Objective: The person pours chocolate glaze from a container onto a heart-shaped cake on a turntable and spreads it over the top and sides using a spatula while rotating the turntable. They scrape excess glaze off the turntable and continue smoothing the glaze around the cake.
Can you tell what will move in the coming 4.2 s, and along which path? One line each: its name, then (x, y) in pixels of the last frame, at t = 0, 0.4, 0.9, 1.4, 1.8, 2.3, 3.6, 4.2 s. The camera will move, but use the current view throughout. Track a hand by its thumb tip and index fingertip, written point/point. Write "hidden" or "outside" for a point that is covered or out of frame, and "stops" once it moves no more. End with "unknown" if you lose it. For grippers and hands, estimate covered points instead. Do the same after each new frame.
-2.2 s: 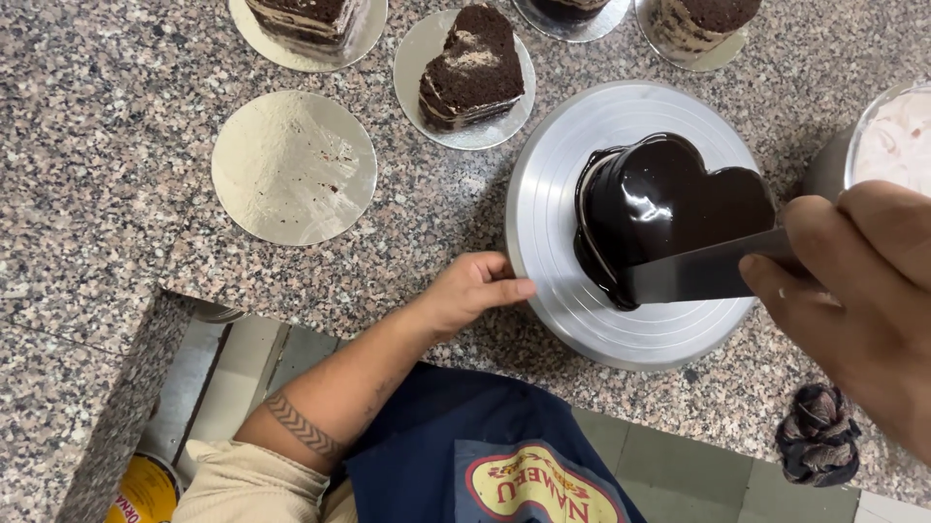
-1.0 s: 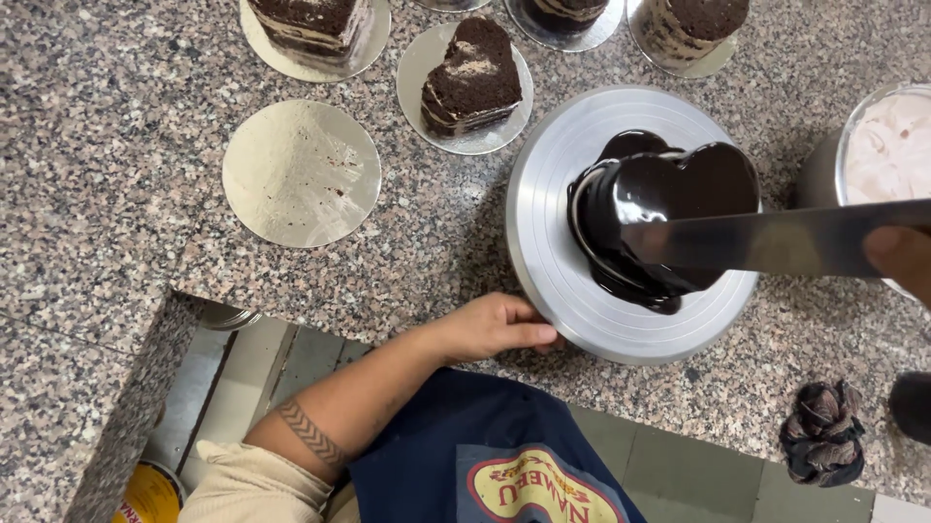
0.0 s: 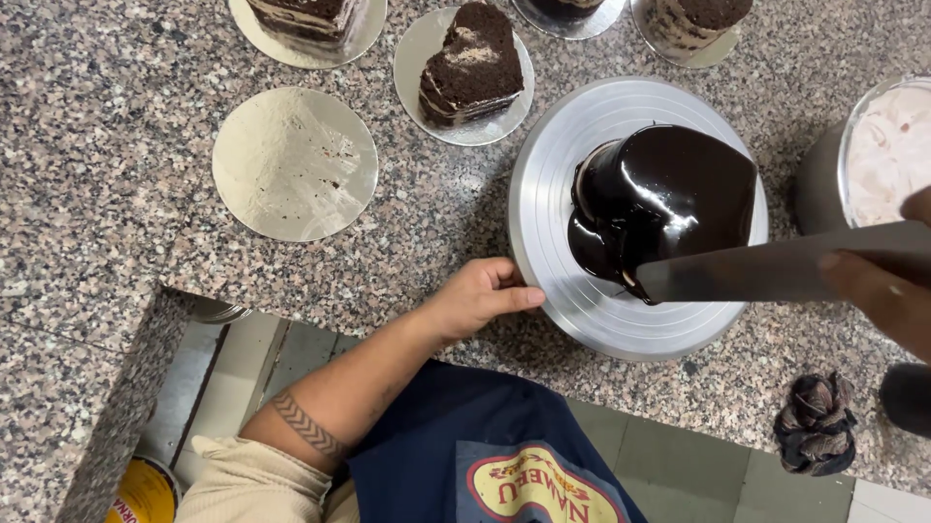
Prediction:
long metal spatula with black handle: (815, 267) (796, 253) (764, 250) (774, 254) (760, 243) (759, 265) (749, 255) (760, 287)
left hand: (537, 298)/(551, 285) (534, 295)/(546, 283) (559, 328)/(572, 310) (555, 328)/(568, 314) (559, 332)/(572, 315) (526, 284)/(538, 278) (532, 290)/(544, 282) (515, 263)/(522, 265)
right hand: (831, 257)/(871, 246) (821, 243)/(858, 221) (798, 303)/(767, 233) (803, 303)/(787, 244) (794, 300)/(771, 222) (799, 315)/(771, 251) (811, 303)/(769, 235) (828, 333)/(783, 269)

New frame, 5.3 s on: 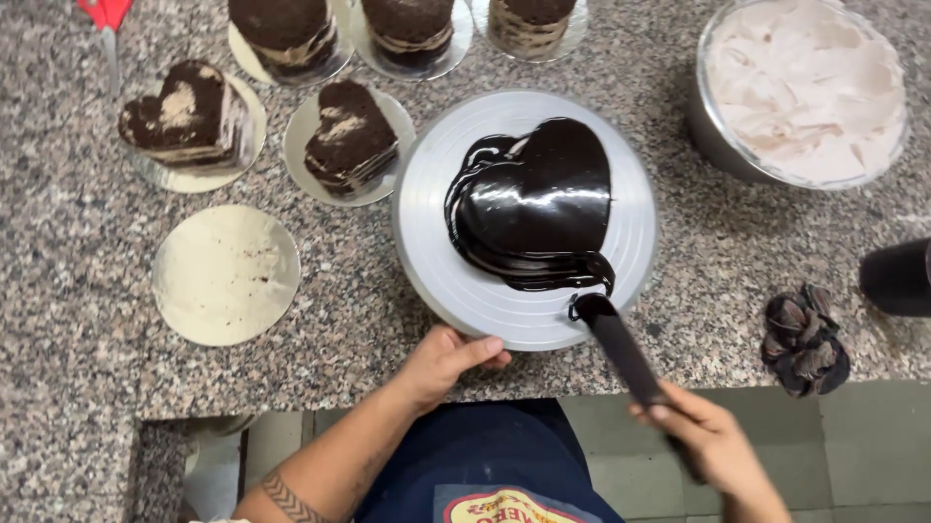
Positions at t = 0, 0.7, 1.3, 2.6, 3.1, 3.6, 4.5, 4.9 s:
long metal spatula with black handle: (637, 375) (907, 395) (857, 419) (673, 223) (616, 222) (620, 228) (581, 238) (575, 228)
chocolate-glazed heart-shaped cake: (535, 200) (520, 199) (532, 212) (556, 197) (552, 202) (555, 204) (555, 201) (563, 201)
left hand: (493, 341)/(505, 336) (512, 372)/(526, 356) (469, 336)/(478, 323) (510, 341)/(525, 325) (518, 354)/(528, 317) (487, 340)/(503, 326) (451, 319)/(467, 307) (443, 303)/(451, 310)
right hand: (664, 412)/(652, 377) (874, 388)/(916, 369) (862, 430)/(856, 426) (703, 264)/(668, 222) (678, 264)/(608, 193) (688, 265)/(612, 197) (658, 258)/(584, 230) (653, 252)/(572, 219)

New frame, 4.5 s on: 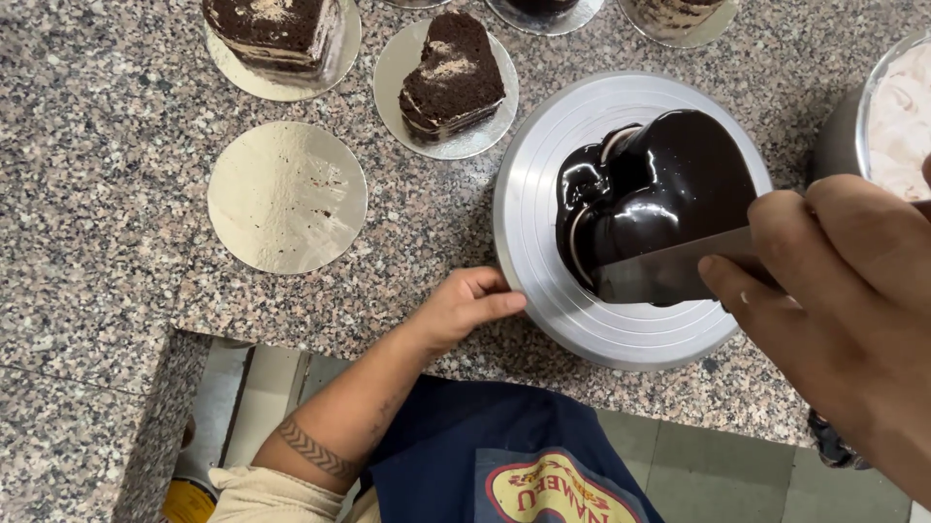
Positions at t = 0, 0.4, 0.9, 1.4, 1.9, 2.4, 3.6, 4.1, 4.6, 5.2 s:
long metal spatula with black handle: (720, 261) (720, 249) (726, 246) (750, 269) (777, 306) (827, 364) outside (887, 473) (826, 477) (852, 408)
round silver cake turntable: (633, 221) (637, 221) (635, 222) (633, 223) (636, 226) (634, 227) (605, 224) (633, 238) (678, 258) (661, 242)
chocolate-glazed heart-shaped cake: (666, 203) (672, 205) (668, 212) (671, 210) (668, 215) (660, 215) (620, 209) (645, 226) (689, 249) (679, 223)
left hand: (519, 303)/(535, 293) (511, 284)/(515, 290) (522, 303)/(534, 291) (502, 269)/(510, 268) (499, 263)/(506, 267) (501, 269)/(509, 271) (513, 328)/(529, 315) (499, 288)/(508, 280) (503, 368)/(504, 341) (504, 360)/(525, 332)
right hand: (814, 307)/(729, 255) (814, 301)/(723, 240) (821, 301)/(732, 235) (837, 318)/(764, 250) (867, 358)/(795, 300) (838, 364)/(879, 359) outside unknown

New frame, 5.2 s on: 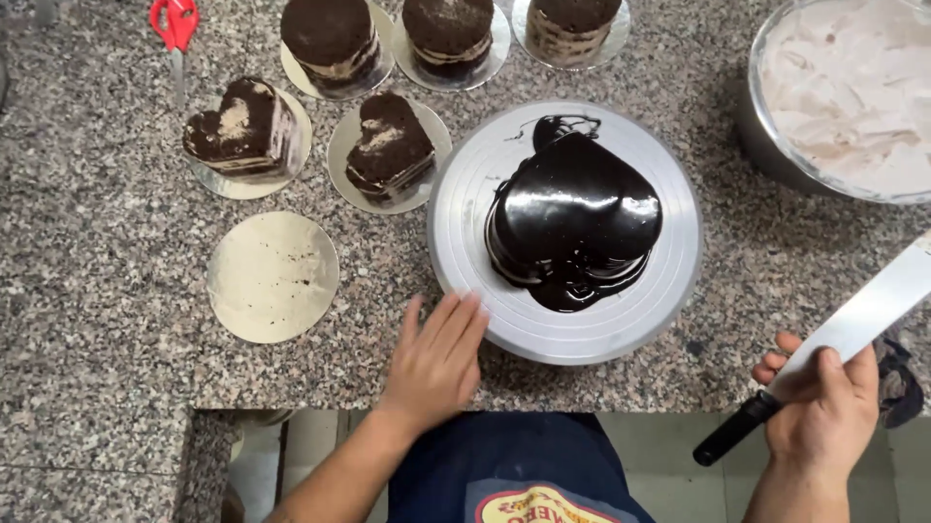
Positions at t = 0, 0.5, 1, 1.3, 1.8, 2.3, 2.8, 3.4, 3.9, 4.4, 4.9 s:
long metal spatula with black handle: (829, 346) (846, 338) (772, 346) (751, 329) (728, 367) (738, 465) outside outside (777, 322) (742, 361) (819, 465)
round silver cake turntable: (566, 231) (566, 236) (561, 227) (555, 236) (559, 232) (556, 230) (536, 211) (556, 223) (564, 232) (568, 225) (565, 220)
chocolate-glazed heart-shaped cake: (575, 212) (575, 219) (568, 209) (567, 216) (568, 211) (566, 214) (544, 196) (560, 207) (575, 212) (577, 204) (569, 205)
left hand: (465, 365)/(466, 334) (478, 352)/(457, 310) (452, 281)/(462, 279) (437, 261)/(451, 259) (450, 283)/(463, 280) (495, 329)/(510, 319) (508, 339)/(526, 337) (444, 261)/(454, 253) (435, 222)/(450, 225) (441, 230)/(454, 234) (464, 283)/(478, 276)
right hand: (831, 361)/(830, 338) (826, 372)/(828, 345) (776, 372)/(792, 337) (763, 360)/(778, 322) (745, 402)/(750, 361) (778, 506)/(757, 454) outside outside (785, 353)/(798, 318) (749, 387)/(752, 351) (854, 509)/(829, 464)

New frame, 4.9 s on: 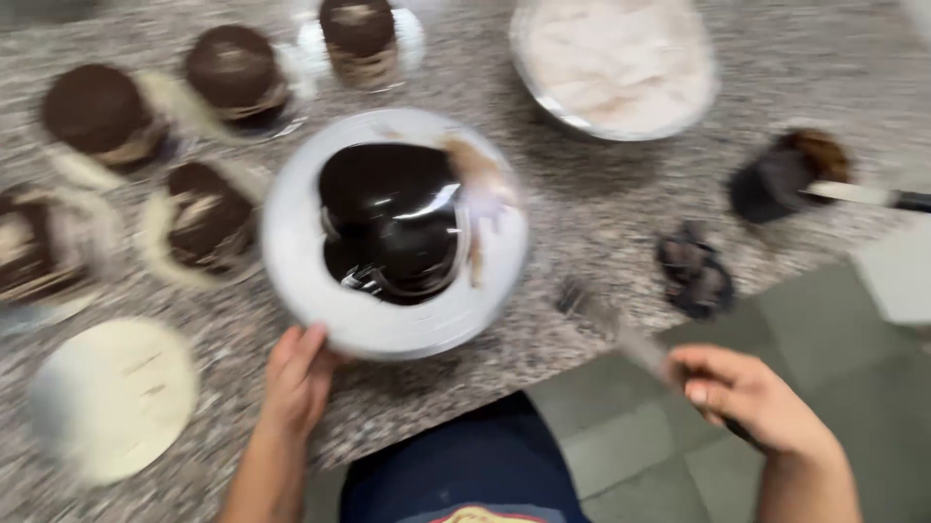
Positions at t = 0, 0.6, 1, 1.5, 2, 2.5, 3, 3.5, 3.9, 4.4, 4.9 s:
long metal spatula with black handle: (662, 363) (802, 312) (653, 277) (551, 214) (559, 245) (575, 273) (568, 294) (579, 349) (717, 324) (798, 276) (833, 313)
round silver cake turntable: (396, 232) (372, 233) (392, 235) (394, 230) (393, 227) (395, 231) (397, 232) (393, 231) (387, 246) (362, 240) (385, 234)
chocolate-glazed heart-shaped cake: (394, 216) (377, 220) (392, 217) (394, 209) (389, 209) (392, 216) (394, 215) (388, 215) (389, 229) (363, 221) (388, 219)
left hand: (316, 329)/(332, 316) (250, 320)/(284, 318) (262, 294)/(286, 281) (245, 244)/(272, 238) (241, 238)/(270, 231) (253, 276)/(280, 263) (282, 310)/(311, 300) (283, 314)/(315, 304) (288, 331)/(307, 323) (269, 314)/(296, 302) (274, 310)/(296, 299)
right hand: (693, 388)/(669, 359) (797, 345)/(814, 308) (671, 307)/(678, 273) (559, 232)/(563, 201) (559, 260)/(556, 229) (586, 295)/(578, 262) (580, 318)/(575, 285) (597, 364)/(579, 326) (739, 342)/(703, 316) (781, 298)/(810, 266) (826, 327)/(825, 301)

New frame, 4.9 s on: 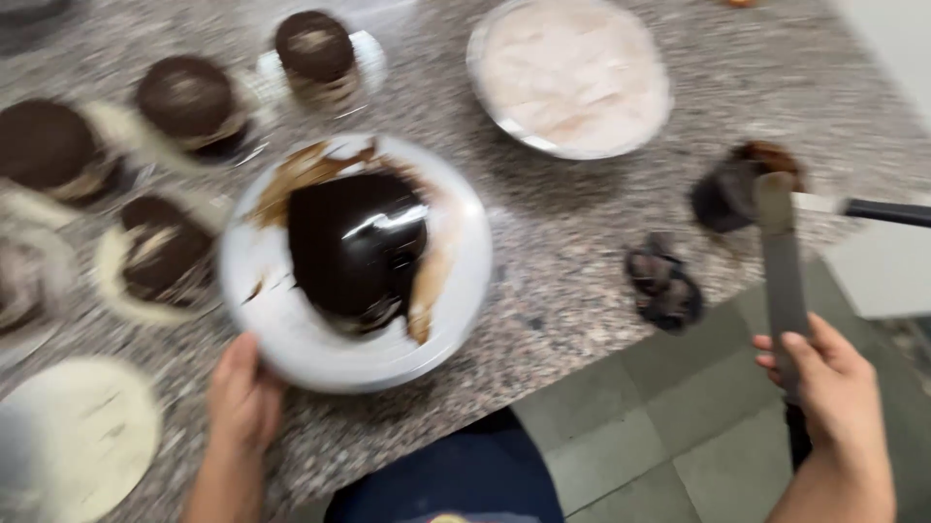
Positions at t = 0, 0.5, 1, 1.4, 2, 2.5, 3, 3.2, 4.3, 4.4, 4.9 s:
long metal spatula with black handle: (788, 327) (569, 297) (526, 313) (535, 320) (544, 353) (535, 350) (539, 388) (634, 350) (718, 339) (694, 337) (634, 317)
round silver cake turntable: (355, 261) (367, 266) (366, 263) (372, 263) (369, 259) (383, 256) (358, 256) (379, 262) (364, 269) (364, 268) (371, 262)
chocolate-glazed heart-shaped cake: (358, 247) (361, 248) (358, 247) (364, 247) (364, 242) (382, 242) (357, 240) (380, 241) (369, 248) (366, 248) (368, 240)
left hand: (242, 343)/(265, 331) (252, 341)/(284, 339) (239, 337)/(273, 324) (243, 333)/(278, 324) (334, 388)/(364, 391) (323, 377)/(340, 365) (321, 394)/(351, 381) (287, 383)/(307, 376) (229, 351)/(251, 327) (286, 382)/(316, 351) (308, 381)/(327, 352)
right hand: (782, 341)/(781, 315) (582, 319)/(580, 281) (532, 334)/(527, 302) (545, 341)/(538, 310) (561, 378)/(547, 339) (548, 374)/(534, 338) (571, 410)/(543, 372) (647, 374)/(630, 349) (721, 347)/(714, 350) (696, 354)/(689, 350) (639, 338)/(636, 312)

